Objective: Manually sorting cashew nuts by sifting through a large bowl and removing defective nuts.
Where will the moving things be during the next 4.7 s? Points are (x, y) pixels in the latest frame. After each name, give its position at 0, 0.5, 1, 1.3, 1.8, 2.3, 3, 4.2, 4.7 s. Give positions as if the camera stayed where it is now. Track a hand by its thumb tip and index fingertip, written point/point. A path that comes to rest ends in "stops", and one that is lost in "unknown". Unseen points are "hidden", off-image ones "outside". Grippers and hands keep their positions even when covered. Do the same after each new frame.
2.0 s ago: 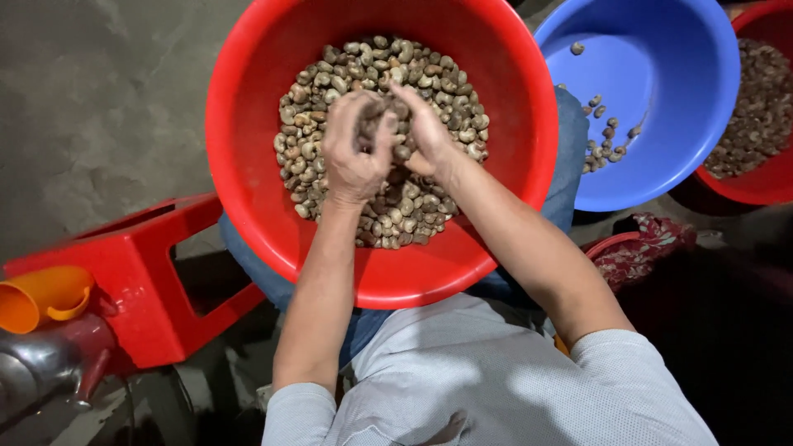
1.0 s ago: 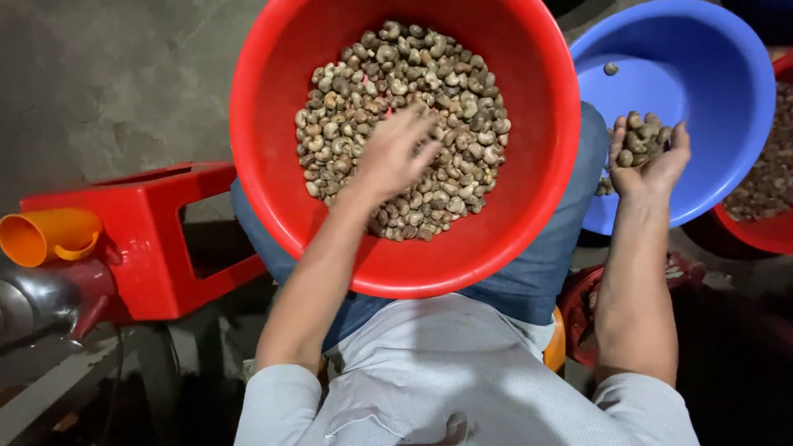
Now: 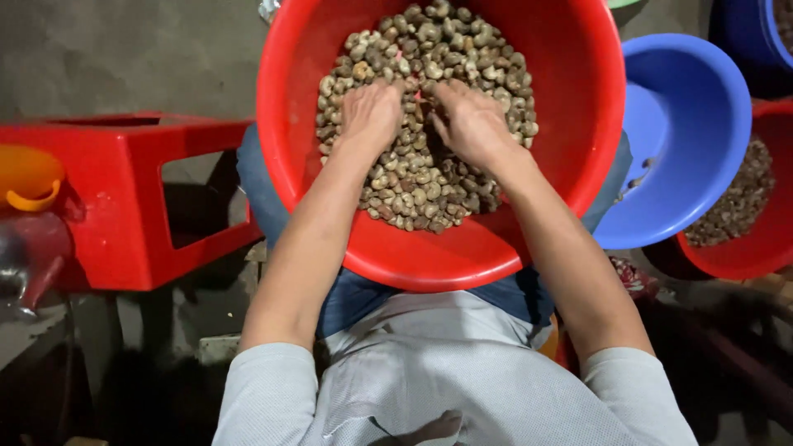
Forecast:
handful of cashew nuts: hidden hidden (486, 89) (474, 100) (470, 92) (466, 83) hidden hidden (464, 91)
left hand: (381, 103)/(396, 97) (404, 104)/(396, 92) (403, 77)/(404, 77) (383, 90)/(393, 93) (378, 36)/(385, 50) (391, 102)/(386, 105) (397, 81)/(388, 84) (398, 99)/(394, 91) (391, 104)/(396, 85)
right hand: (439, 116)/(436, 89) (435, 120)/(439, 106) (498, 46)/(474, 44) (449, 82)/(454, 80) (436, 97)/(440, 70) (459, 52)/(451, 58) (429, 80)/(428, 61) (418, 83)/(423, 88) (458, 42)/(456, 83)

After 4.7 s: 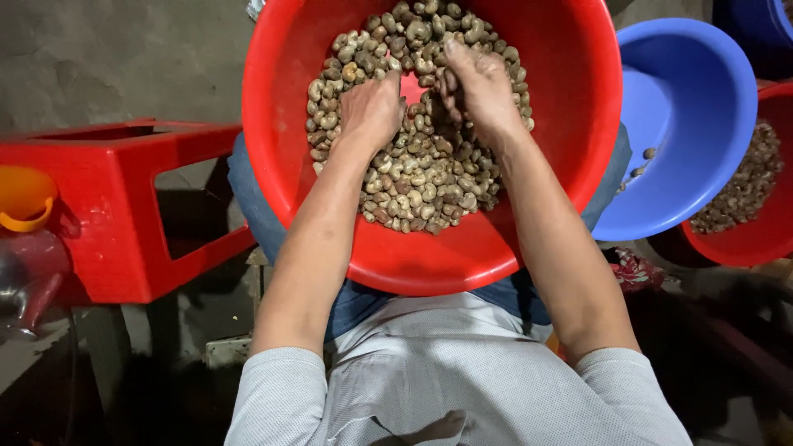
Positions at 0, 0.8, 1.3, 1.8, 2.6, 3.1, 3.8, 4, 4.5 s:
handful of cashew nuts: (458, 93) (473, 92) (483, 91) (471, 95) hidden hidden (427, 120) (430, 116) (594, 83)
left hand: (385, 104)/(390, 84) (382, 43)/(386, 53) (400, 66)/(389, 79) (389, 120)/(378, 109) (385, 101)/(380, 86) (417, 76)/(412, 74) (419, 60)/(424, 61) (433, 74)/(452, 67) (419, 76)/(421, 67)
right hand: (452, 42)/(450, 84) (421, 119)/(428, 124) (498, 45)/(465, 50) (466, 61)/(458, 59) (489, 97)/(506, 76) (464, 122)/(481, 110) (444, 70)/(407, 100) (445, 68)/(420, 79) (631, 42)/(598, 55)

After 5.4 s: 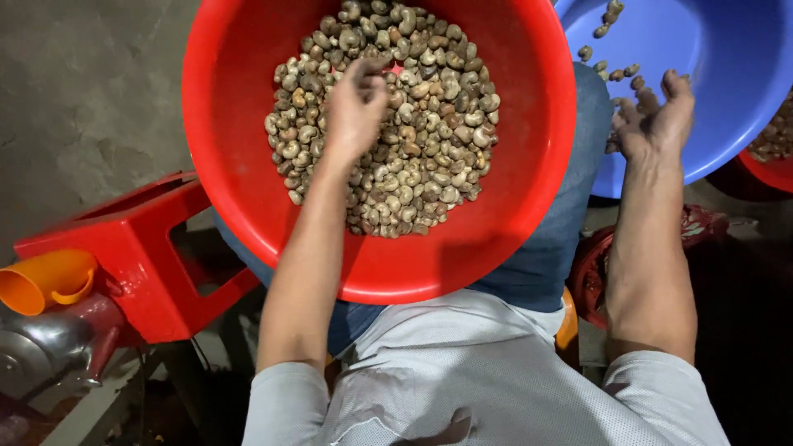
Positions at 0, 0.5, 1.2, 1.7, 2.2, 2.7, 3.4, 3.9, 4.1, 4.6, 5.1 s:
left hand: (382, 93)/(383, 65) (265, 135)/(284, 112) (309, 113)/(304, 101) (326, 93)/(324, 85) (331, 85)/(323, 91) (249, 75)/(267, 92) (318, 116)/(315, 105) (318, 125)/(307, 120) (310, 126)/(316, 109) (321, 112)/(312, 121) (255, 87)/(266, 91)
right hand: (673, 75)/(664, 74) (425, 91)/(420, 79) (392, 77)/(409, 49) (373, 82)/(379, 86) (369, 106)/(375, 93) (352, 116)/(370, 93) (353, 86)/(358, 94) (369, 100)/(364, 99) (358, 105)/(363, 108) (348, 60)/(357, 97) (354, 131)/(354, 126)

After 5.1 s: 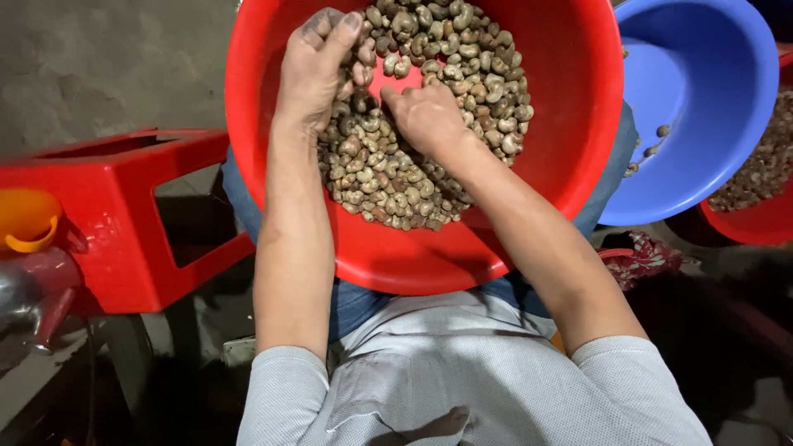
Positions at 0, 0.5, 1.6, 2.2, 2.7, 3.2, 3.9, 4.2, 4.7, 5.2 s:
handful of cashew nuts: (446, 82) (442, 86) hidden hidden (474, 60) (448, 76) (418, 94) (407, 101) (487, 64) (723, 112)
left hand: (358, 23)/(360, 32) (335, 71)/(323, 60) (335, 20)/(347, 30) (363, 54)/(358, 52) (382, 82)/(378, 81) (386, 88)/(379, 74) (369, 41)/(361, 38) (401, 28)/(392, 22) (440, 35)/(443, 10) (493, 91)/(482, 39)
right hand: (404, 104)/(403, 100) (426, 53)/(418, 46) (393, 53)/(382, 34) (406, 53)/(405, 40) (471, 25)/(476, 38) (418, 86)/(415, 81) (396, 105)/(408, 110) (419, 54)/(394, 84) (530, 20)/(481, 34) (790, 95)/(742, 77)

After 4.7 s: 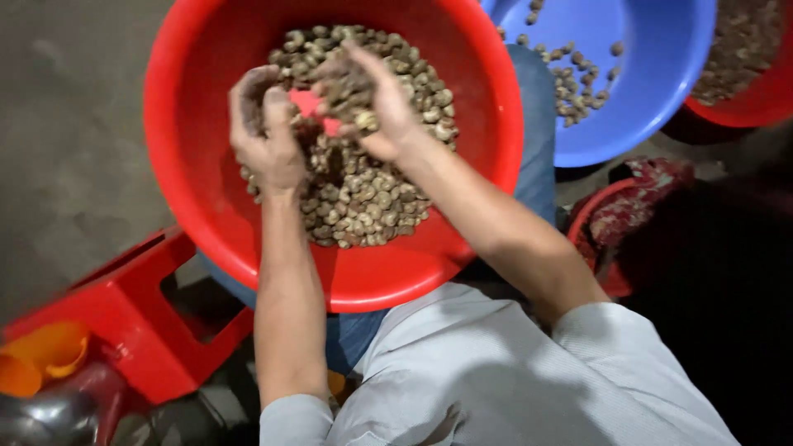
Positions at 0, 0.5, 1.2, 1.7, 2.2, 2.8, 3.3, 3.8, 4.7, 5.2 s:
handful of cashew nuts: (347, 94) (592, 46) (551, 91) hidden hidden hidden hidden hidden hidden hidden
handful of cashew nuts: hidden hidden hidden hidden hidden hidden (338, 122) (334, 114) (328, 99) hidden
left hand: (275, 96)/(270, 73) (392, 101)/(361, 60) (300, 192)/(297, 191) (316, 166)/(310, 150) (256, 151)/(261, 138) (308, 165)/(304, 152) (310, 162)/(318, 169) (303, 158)/(304, 159) (314, 156)/(317, 152) (322, 149)/(313, 137)
right hand: (354, 46)/(322, 75) (648, 6)/(595, 6) (585, 69)/(583, 64) (349, 129)/(345, 116) (355, 127)/(349, 117) (332, 125)/(352, 121) (312, 88)/(323, 103) (338, 146)/(339, 150) (333, 57)/(309, 66) (335, 143)/(339, 141)

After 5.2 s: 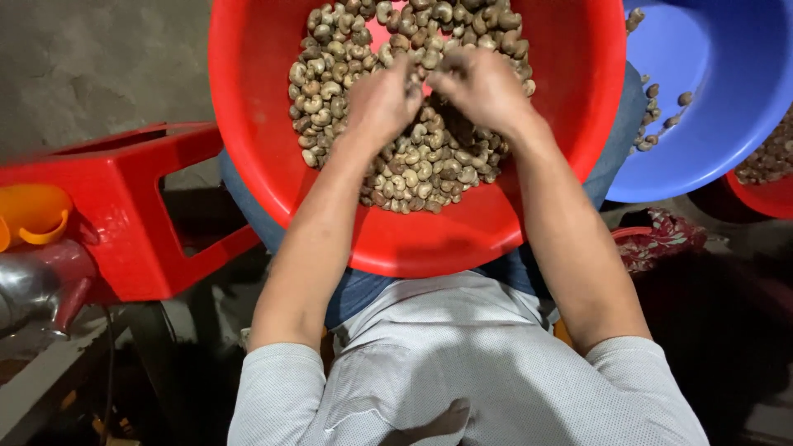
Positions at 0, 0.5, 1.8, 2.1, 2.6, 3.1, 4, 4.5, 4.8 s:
handful of cashew nuts: hidden hidden hidden hidden (460, 38) (446, 57) (457, 51) (465, 47) (465, 60)
small bunch of cashew nuts: hidden (374, 61) (370, 51) (373, 61) hidden hidden (351, 52) hidden hidden
left hand: (412, 85)/(406, 69) (379, 27)/(385, 44) (384, 40)/(384, 57) (378, 20)/(379, 29) (399, 63)/(391, 47) (394, 77)/(384, 62) (350, 10)/(353, 11) (401, 77)/(399, 77) (394, 89)/(393, 71)
right hand: (438, 82)/(440, 81) (417, 89)/(435, 109) (409, 47)/(423, 43) (426, 52)/(441, 40) outside/(453, 14) (432, 36)/(456, 10) (400, 51)/(411, 49) outside/(451, 18) (466, 0)/(453, 23)

